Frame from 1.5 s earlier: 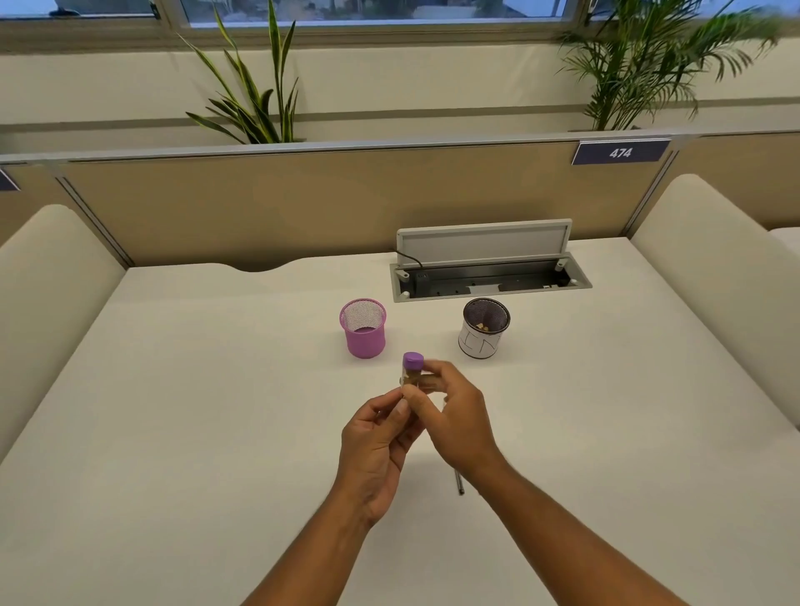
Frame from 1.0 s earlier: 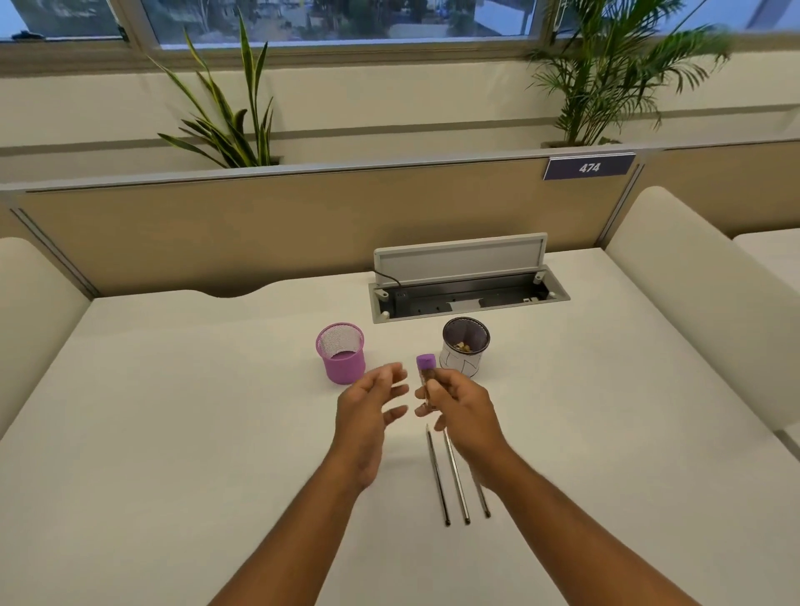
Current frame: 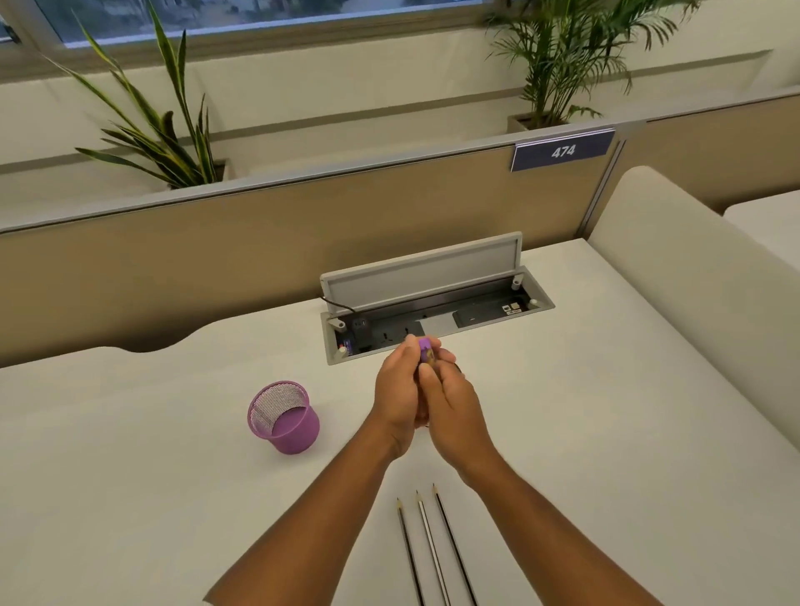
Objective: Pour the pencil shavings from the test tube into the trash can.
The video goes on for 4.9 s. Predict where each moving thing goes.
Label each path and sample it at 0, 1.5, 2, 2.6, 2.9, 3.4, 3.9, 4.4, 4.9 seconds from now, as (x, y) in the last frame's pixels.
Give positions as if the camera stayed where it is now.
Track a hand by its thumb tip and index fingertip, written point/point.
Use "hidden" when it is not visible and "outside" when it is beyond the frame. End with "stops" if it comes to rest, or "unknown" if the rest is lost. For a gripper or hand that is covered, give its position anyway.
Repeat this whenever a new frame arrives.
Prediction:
clear test tube: (429, 359) (438, 376) (449, 382) (450, 379) (459, 379) (457, 381) (456, 386) (453, 383) (442, 369)
purple test tube cap: (424, 344) (428, 352) (426, 353) (434, 358) (400, 356) (375, 411) (378, 420) hidden hidden
left hand: (409, 339)/(445, 347) (419, 341)/(430, 336) (415, 343)/(422, 333) (421, 352)/(429, 341) (391, 349)/(398, 339) (385, 425)/(378, 390) (395, 436)/(384, 399) (444, 393)/(440, 357) (439, 376)/(431, 358)
right hand: (427, 365)/(413, 359) (438, 382)/(435, 379) (448, 387)/(448, 388) (447, 381)/(447, 383) (456, 380)/(455, 383) (453, 384)/(453, 390) (452, 390)/(452, 389) (444, 381)/(461, 371) (441, 381)/(458, 354)

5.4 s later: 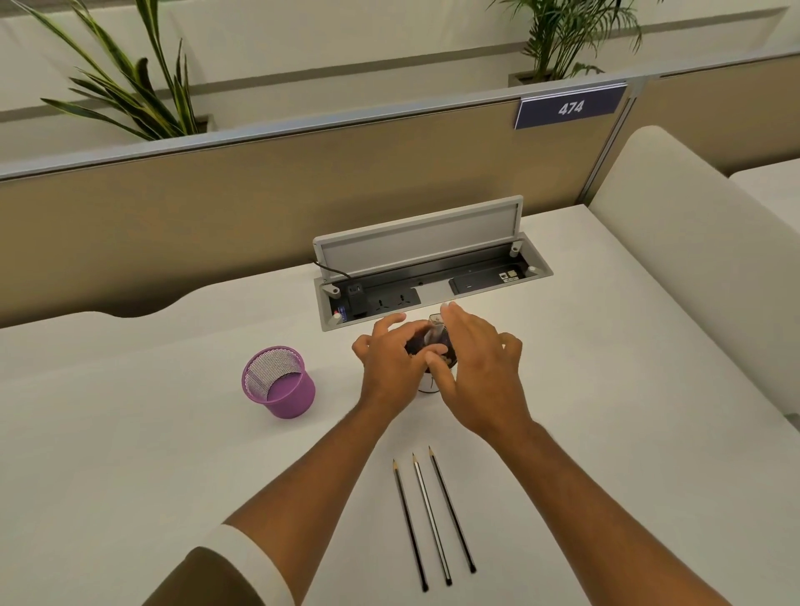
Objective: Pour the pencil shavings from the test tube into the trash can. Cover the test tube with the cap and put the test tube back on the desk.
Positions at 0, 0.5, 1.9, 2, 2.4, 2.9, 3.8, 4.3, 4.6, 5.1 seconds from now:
clear test tube: (434, 331) (439, 335) (450, 343) (452, 343) (431, 373) (411, 425) (384, 451) (380, 446) (367, 456) (353, 471)
purple test tube cap: hidden hidden (374, 393) (373, 388) (375, 383) (371, 419) (355, 433) (369, 419) (362, 429) (347, 444)
left hand: (433, 341)/(423, 325) (429, 337)/(425, 324) (377, 401)/(376, 383) (377, 398)/(375, 379) (380, 400)/(364, 374) (363, 431)/(363, 399) (337, 448)/(343, 428) (393, 488)/(367, 413) (408, 504)/(366, 421) (389, 510)/(350, 434)
right hand: (428, 352)/(445, 309) (425, 338)/(444, 306) (464, 337)/(462, 338) (468, 336)/(464, 336) (453, 371)/(443, 364) (423, 430)/(416, 413) (400, 473)/(392, 451) (380, 470)/(387, 434) (358, 485)/(375, 440) (340, 495)/(359, 470)

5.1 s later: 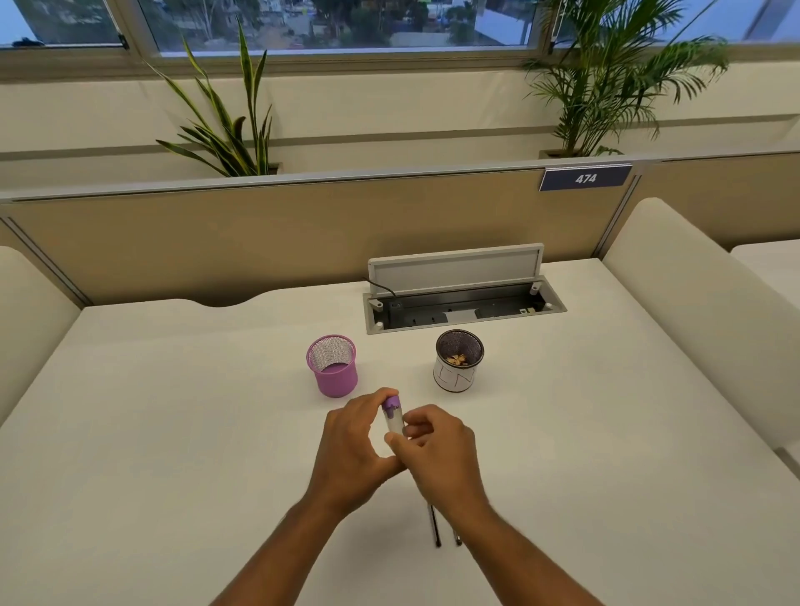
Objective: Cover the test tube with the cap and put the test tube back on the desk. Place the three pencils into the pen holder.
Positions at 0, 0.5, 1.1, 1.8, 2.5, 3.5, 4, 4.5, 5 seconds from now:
clear test tube: (395, 421) (365, 473) (366, 480) stops
purple test tube cap: (391, 402) (363, 458) stops
dark striped pencil: (434, 524) (434, 524) (434, 524) (434, 524) (434, 524) (434, 524) (434, 524) (430, 499) (425, 490)
silver striped pencil: (458, 540) (458, 540) (458, 540) (458, 540) (458, 540) (458, 540) (458, 540) (458, 497) (484, 486)
dark striped pencil: (468, 494) (468, 494) (468, 494) (467, 481) (345, 341) (319, 349) stops
left hand: (423, 447)/(395, 394) (379, 498)/(364, 443) (362, 516)/(337, 448) (324, 500)/(309, 465) (324, 499)/(311, 463) (322, 497)/(312, 462) (320, 477)/(312, 454) (428, 456)/(420, 459) (432, 471)/(417, 473)
right hand: (386, 432)/(401, 417) (364, 489)/(373, 486) (385, 460)/(399, 462) (469, 468)/(470, 478) (349, 327)/(349, 323) (348, 345)/(352, 344) (435, 428)/(441, 434) (459, 476)/(460, 483) (483, 466)/(487, 477)

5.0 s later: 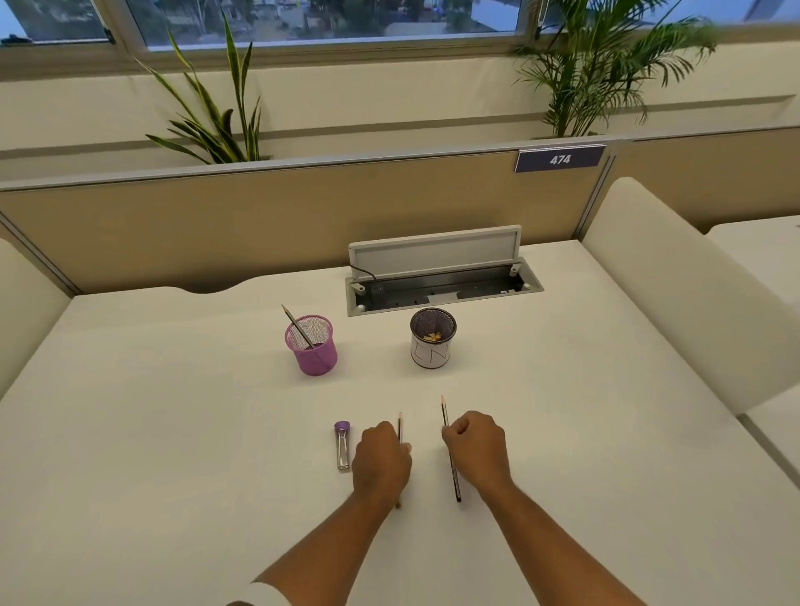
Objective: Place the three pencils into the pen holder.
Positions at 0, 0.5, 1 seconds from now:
dark striped pencil: (400, 460) (400, 420) (277, 299)
silver striped pencil: (450, 450) (434, 408) (320, 275)
left hand: (405, 441)/(391, 443) (398, 409)/(395, 391) (271, 296)/(265, 291)
right hand: (451, 433)/(453, 443) (439, 391)/(437, 389) (349, 279)/(352, 279)

